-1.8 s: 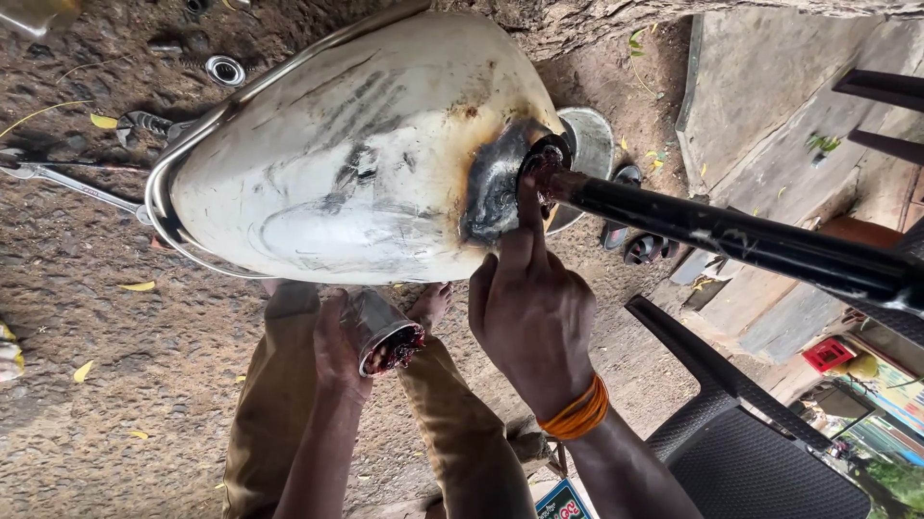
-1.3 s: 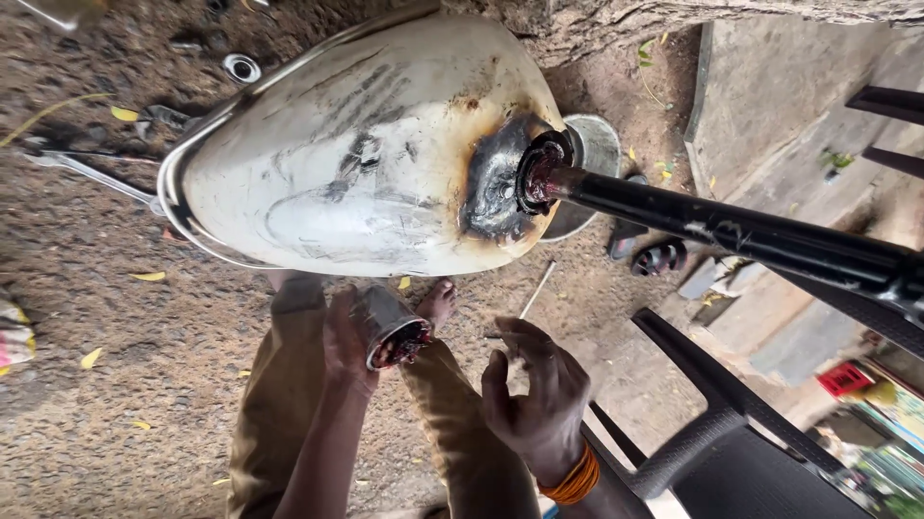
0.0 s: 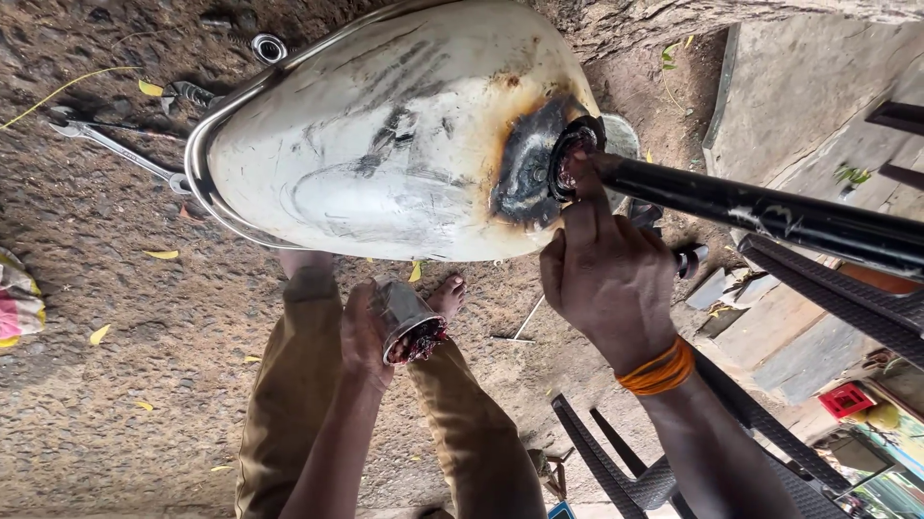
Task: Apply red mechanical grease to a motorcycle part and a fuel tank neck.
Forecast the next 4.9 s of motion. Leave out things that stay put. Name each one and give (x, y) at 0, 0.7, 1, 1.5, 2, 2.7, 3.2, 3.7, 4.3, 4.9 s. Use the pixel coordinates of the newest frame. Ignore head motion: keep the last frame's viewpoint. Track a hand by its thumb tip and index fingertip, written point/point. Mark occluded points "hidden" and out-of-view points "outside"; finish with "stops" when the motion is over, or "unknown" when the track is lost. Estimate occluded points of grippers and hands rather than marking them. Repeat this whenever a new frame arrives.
steel cup of red grease: (407, 321) (407, 316) (407, 314) (405, 315) (407, 314) (403, 312) (404, 311) (406, 310) (411, 312) (426, 309)
left hand: (366, 284)/(394, 285) (362, 278)/(382, 279) (365, 277)/(386, 277) (363, 276)/(385, 275) (366, 274)/(390, 275) (363, 272)/(386, 272) (362, 272)/(386, 272) (364, 270)/(384, 271) (373, 287)/(386, 276) (387, 268)/(404, 267)
right hand: (567, 233)/(580, 214) (611, 206)/(603, 192) (599, 211)/(601, 170) (610, 210)/(600, 174) (592, 221)/(609, 156) (570, 247)/(583, 248) (575, 259)/(591, 254) (583, 254)/(586, 236) (734, 230)/(690, 200) (748, 138)/(634, 92)

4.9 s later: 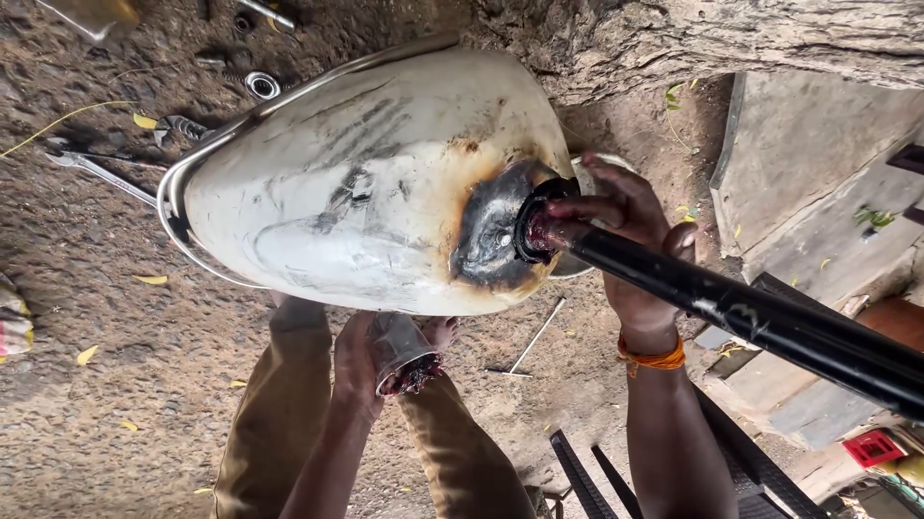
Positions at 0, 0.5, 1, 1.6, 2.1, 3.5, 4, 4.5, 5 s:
steel cup of red grease: (403, 353) (406, 356) (420, 369) (470, 411) (479, 464) outside outside outside outside
left hand: (366, 311)/(386, 310) (368, 314)/(391, 316) (398, 331)/(401, 336) (450, 384)/(463, 369) (449, 468)/(453, 425) outside/(331, 512) outside/(327, 513) outside/(317, 518) outside/(183, 498)
right hand: (703, 221)/(599, 164) (696, 214)/(610, 155) (652, 341)/(618, 311) (623, 464)/(607, 438) outside outside outside outside outside

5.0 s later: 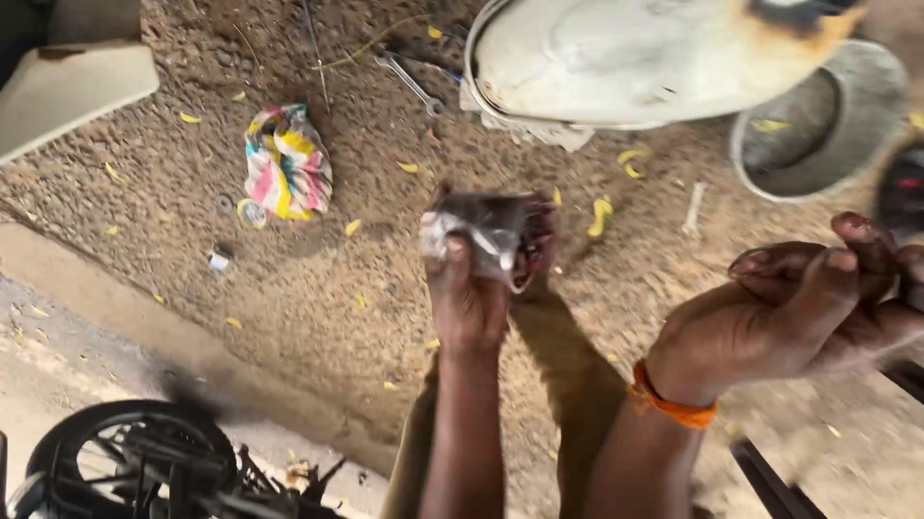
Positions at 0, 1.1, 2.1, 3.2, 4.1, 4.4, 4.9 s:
steel cup of red grease: (488, 238) (333, 151) (326, 95) (320, 91) (322, 73) (320, 68) (327, 87)
left hand: (456, 250)/(449, 202) (275, 142)/(315, 120) (258, 65)/(317, 51) (259, 48)/(308, 52) (251, 39)/(296, 26) (250, 37)/(293, 27) (268, 66)/(290, 53)
right hand: (853, 291)/(871, 274) (380, 126)/(405, 102) (373, 146)/(364, 130) (345, 148)/(339, 127) (391, 136)/(392, 125) (395, 140)/(390, 129) (338, 33)/outside

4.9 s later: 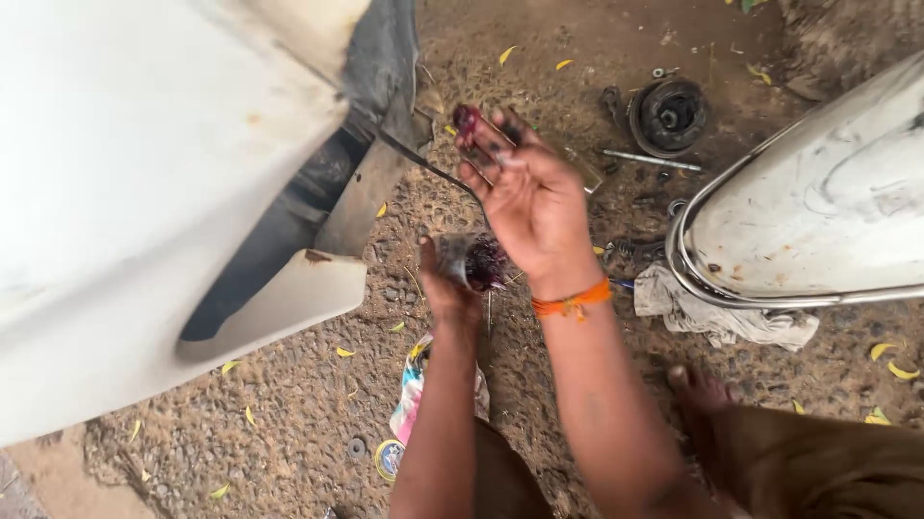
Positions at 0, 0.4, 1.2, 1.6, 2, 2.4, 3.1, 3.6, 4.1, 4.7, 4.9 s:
steel cup of red grease: (471, 261) (428, 288) (415, 288) (415, 266) (397, 254) (383, 250) (382, 257) (379, 259) (386, 292) (409, 316) (411, 325)
left hand: (423, 241)/(441, 236) (384, 259)/(415, 259) (359, 262)/(399, 258) (352, 241)/(396, 234) (338, 225)/(375, 221) (314, 223)/(355, 219) (315, 233)/(352, 228) (310, 238)/(347, 224) (328, 263)/(354, 245) (354, 285)/(373, 272) (365, 294)/(385, 278)
right hand: (508, 155)/(499, 124) (476, 142)/(465, 101) (431, 196)/(425, 103) (414, 210)/(422, 127) (407, 217)/(392, 170) (414, 217)/(392, 171) (411, 252)/(384, 197) (438, 226)/(391, 155) (291, 207)/(264, 149) (319, 221)/(291, 190) (297, 233)/(267, 177)

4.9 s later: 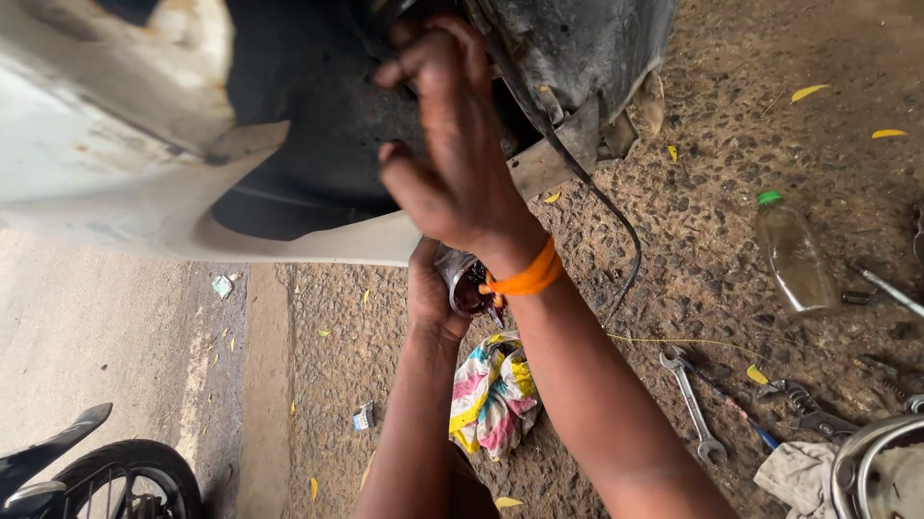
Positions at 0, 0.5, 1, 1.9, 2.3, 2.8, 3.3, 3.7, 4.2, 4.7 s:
steel cup of red grease: (463, 280) (459, 300) (461, 296) (463, 300) (467, 305) (467, 302) (472, 278) (476, 289) (464, 306) (461, 300)
left hand: (436, 226)/(464, 218) (428, 223)/(452, 210) (429, 224)/(456, 209) (435, 226)/(462, 211) (448, 233)/(473, 223) (455, 239)/(477, 234) (451, 230)/(475, 226) (448, 233)/(472, 232) (449, 247)/(477, 238) (448, 246)/(475, 241)
right hand: (397, 149)/(395, 68) (401, 177)/(409, 134) (396, 169)/(409, 128) (404, 152)/(411, 123) (410, 141)/(420, 109) (408, 133)/(451, 99) (448, 137)/(477, 89) (447, 120)/(448, 103) (378, 125)/(383, 90) (385, 132)/(388, 101)

